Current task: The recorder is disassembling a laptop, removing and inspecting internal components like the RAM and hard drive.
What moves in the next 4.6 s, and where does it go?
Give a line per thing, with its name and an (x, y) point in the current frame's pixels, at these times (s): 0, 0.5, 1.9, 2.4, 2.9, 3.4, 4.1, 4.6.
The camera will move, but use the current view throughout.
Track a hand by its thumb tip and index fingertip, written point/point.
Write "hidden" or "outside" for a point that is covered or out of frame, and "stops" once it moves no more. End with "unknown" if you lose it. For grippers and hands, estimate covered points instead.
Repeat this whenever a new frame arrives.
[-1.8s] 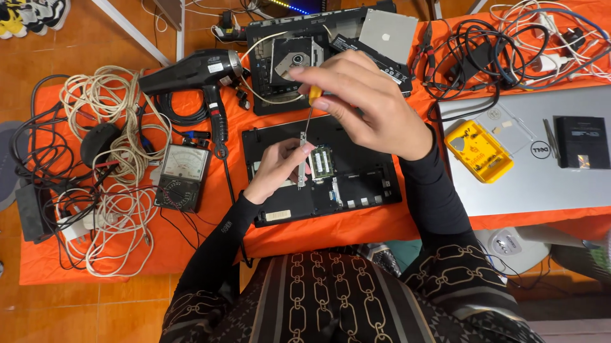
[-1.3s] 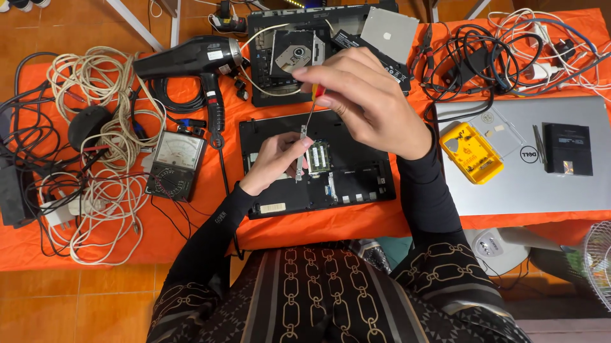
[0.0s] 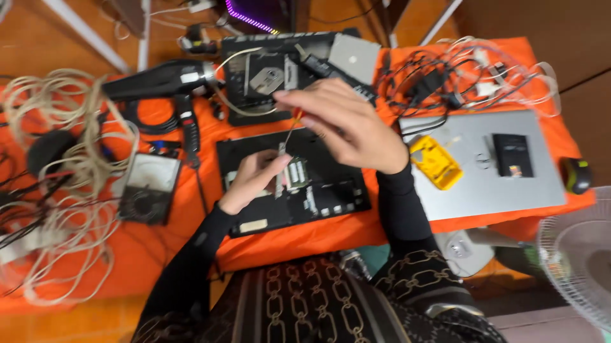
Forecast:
left hand: (284, 157)/(289, 165) (284, 156)/(288, 162) (284, 159)/(289, 160) (282, 159)/(286, 157) (278, 158)/(281, 149) stops
right hand: (303, 122)/(280, 94) (299, 130)/(289, 106) (287, 131)/(270, 100) (286, 130)/(275, 105) (292, 120)/(282, 92) (290, 120)/(278, 89) (283, 128)/(269, 100) (282, 127)/(269, 99)

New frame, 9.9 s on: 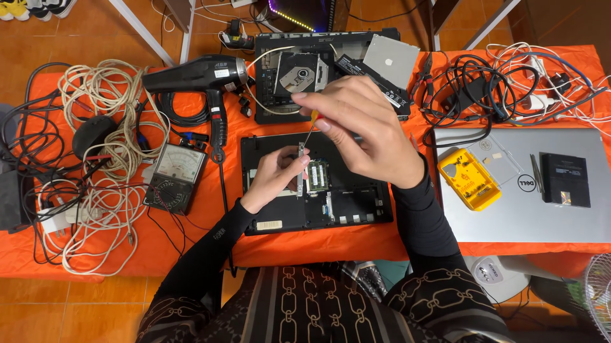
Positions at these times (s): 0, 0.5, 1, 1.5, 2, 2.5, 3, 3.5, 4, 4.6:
right hand: (318, 120)/(300, 96) (316, 122)/(302, 95) (313, 126)/(302, 101) (308, 131)/(299, 110) (306, 127)/(293, 105) (312, 118)/(296, 91) (308, 124)/(290, 96) (307, 121)/(291, 95) stops

